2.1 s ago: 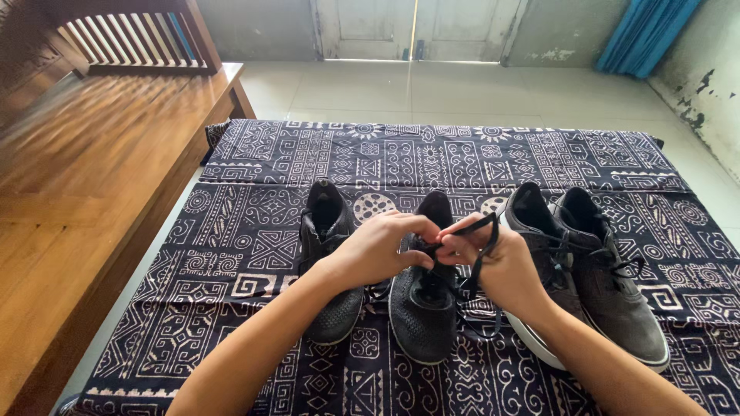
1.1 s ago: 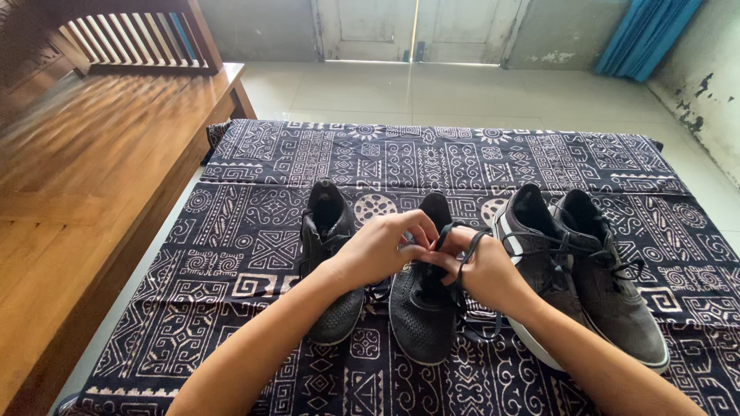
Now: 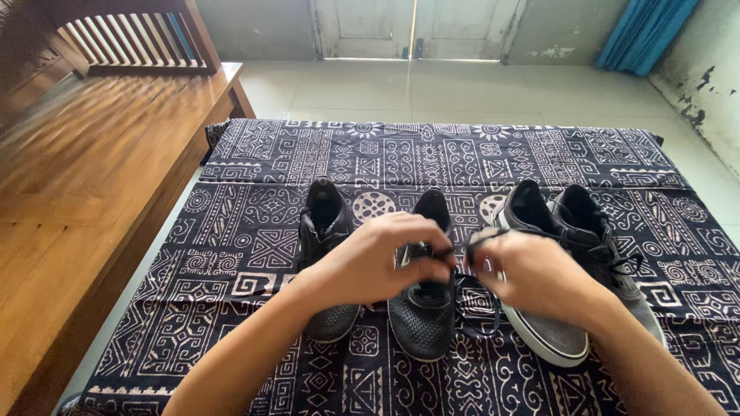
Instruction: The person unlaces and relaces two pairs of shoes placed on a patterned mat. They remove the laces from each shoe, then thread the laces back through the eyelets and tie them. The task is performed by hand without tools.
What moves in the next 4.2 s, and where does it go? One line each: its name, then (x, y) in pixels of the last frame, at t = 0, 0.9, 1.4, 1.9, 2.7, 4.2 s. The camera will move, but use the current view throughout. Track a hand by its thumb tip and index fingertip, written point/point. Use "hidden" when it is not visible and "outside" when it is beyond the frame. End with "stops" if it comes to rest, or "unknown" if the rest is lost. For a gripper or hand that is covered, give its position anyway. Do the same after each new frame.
black shoelace: (460, 266) (450, 274) (444, 271) (435, 271) (433, 269) (451, 271)
left hand: (440, 277)/(440, 258) (432, 266)/(436, 258) (429, 259)/(427, 256) (427, 237)/(424, 254) (419, 231)/(433, 231) (442, 271)/(435, 247)
right hand: (481, 273)/(480, 265) (456, 256)/(456, 235) (451, 256)/(447, 242) (443, 256)/(446, 249) (435, 262)/(436, 250) (458, 242)/(442, 234)

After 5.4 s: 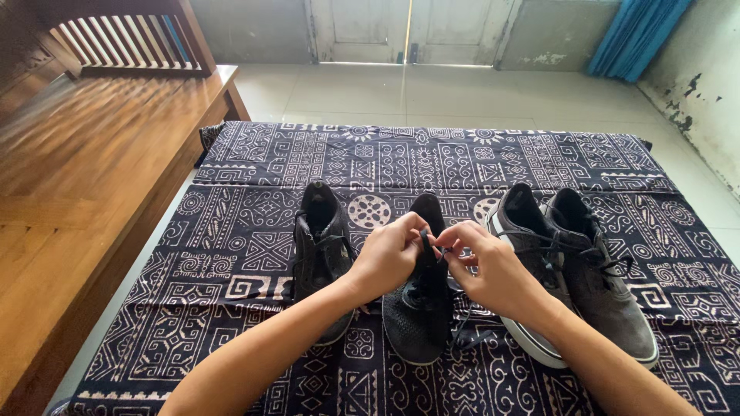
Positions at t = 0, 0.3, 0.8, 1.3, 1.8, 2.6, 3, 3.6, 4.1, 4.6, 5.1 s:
black shoelace: (432, 268) (426, 264) (404, 264) (417, 266) (425, 276) (427, 277) (426, 281) (430, 275) (435, 272) (442, 267) (435, 259)
left hand: (419, 234)/(424, 229) (410, 217)/(417, 214) (381, 178)/(393, 173) (388, 236)/(397, 215) (411, 255)/(413, 245) (421, 282)/(418, 274) (422, 285)/(419, 278) (436, 284)/(434, 260) (440, 257)/(437, 252) (443, 280)/(435, 266) (445, 263)/(444, 252)
right hand: (446, 260)/(438, 244) (438, 261)/(435, 246) (442, 283)/(447, 274) (414, 253)/(421, 229) (443, 269)/(442, 259) (441, 271)/(434, 257) (436, 282)/(430, 270) (434, 260)/(429, 254) (442, 279)/(440, 264) (453, 255)/(452, 251) (443, 280)/(434, 265)

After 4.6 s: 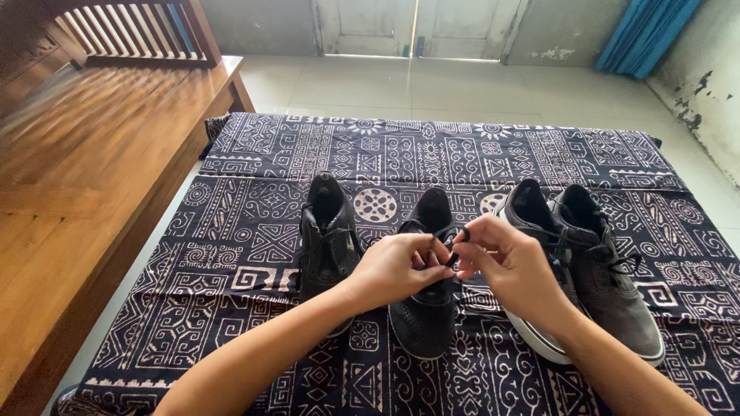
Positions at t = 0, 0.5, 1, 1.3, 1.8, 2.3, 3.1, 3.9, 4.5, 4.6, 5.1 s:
black shoelace: (449, 261) (442, 254) (444, 263) (439, 269) (435, 266) (429, 284) (388, 268) (423, 276) (427, 277) (426, 279) (418, 267)
left hand: (449, 275)/(441, 260) (453, 257)/(451, 246) (446, 275)/(444, 254) (425, 258)/(442, 243) (422, 255)/(440, 235) (411, 285)/(428, 272) (342, 212)/(354, 207) (420, 262)/(429, 247) (415, 261)/(424, 255) (418, 262)/(430, 255) (406, 241)/(416, 231)
right hand: (460, 250)/(459, 246) (449, 274)/(440, 259) (475, 243)/(461, 233) (462, 268)/(446, 242) (465, 252)/(452, 244) (451, 275)/(432, 248) (427, 273)/(432, 264) (437, 272)/(433, 272) (444, 270)/(431, 263) (440, 271)/(428, 256) (437, 256)/(435, 252)

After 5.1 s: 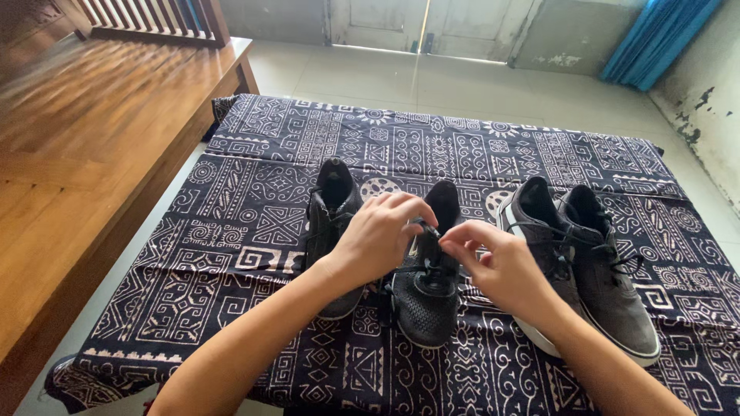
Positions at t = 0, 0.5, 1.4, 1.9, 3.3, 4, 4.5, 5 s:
black shoelace: (429, 257) (435, 264) (444, 246) (451, 245) (447, 259) (493, 270) (452, 279) (437, 280)
left hand: (419, 230)/(429, 221) (421, 265)/(430, 251) (432, 248)/(434, 228) (429, 250)/(430, 242) (426, 240)/(429, 232) (442, 279)/(434, 256) (429, 283)/(426, 274) (429, 272)/(428, 267)
right hand: (448, 247)/(446, 244) (444, 255)/(445, 253) (439, 254)/(435, 243) (454, 253)/(445, 240) (447, 263)/(444, 242) (533, 219)/(517, 198) (464, 260)/(468, 244) (445, 288)/(446, 280)

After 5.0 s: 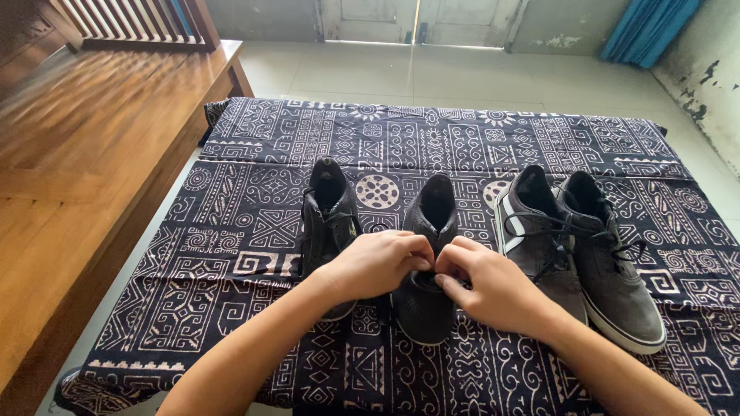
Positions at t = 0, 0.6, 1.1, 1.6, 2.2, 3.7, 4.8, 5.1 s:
black shoelace: (432, 275) (426, 270) (428, 270) (426, 272) (410, 258) (440, 266) (435, 263) (434, 263)
left hand: (424, 267)/(422, 262) (422, 303)/(432, 243) (417, 299)/(427, 244) (401, 268)/(404, 247) (393, 224)/(387, 201) (434, 278)/(435, 269) (438, 285)/(433, 264) (448, 273)/(440, 252)
right hand: (441, 283)/(442, 274) (424, 278)/(431, 275) (439, 267)/(438, 273) (433, 262)/(444, 264) (448, 273)/(450, 266) (449, 254)/(448, 247) (443, 256)/(436, 243) (433, 252)/(422, 243)

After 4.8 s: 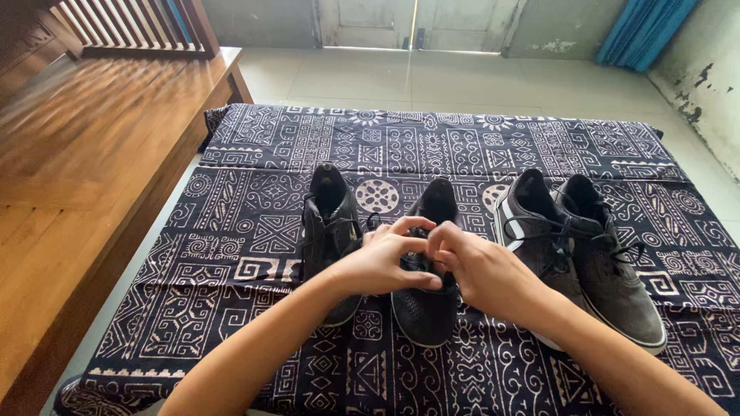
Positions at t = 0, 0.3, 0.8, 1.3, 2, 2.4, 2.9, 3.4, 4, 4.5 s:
black shoelace: (435, 268) (433, 268) (422, 266) (435, 249) (420, 240) (429, 237) (424, 245) (411, 245) (413, 238) (446, 276)
left hand: (437, 290)/(432, 269) (448, 278)/(440, 257) (419, 234)/(420, 241) (447, 271)/(439, 251) (434, 255)/(435, 227) (445, 264)/(429, 254) (428, 253)/(424, 255) (416, 233)/(416, 243) (435, 214)/(431, 204) (408, 293)/(410, 273)
right hand: (442, 261)/(435, 248) (433, 257)/(421, 248) (439, 276)/(436, 261) (452, 244)/(447, 232) (444, 262)/(443, 248) (444, 252)/(445, 245) (452, 267)/(440, 253) (456, 266)/(446, 257) (465, 223)/(451, 231) (483, 224)/(498, 181)

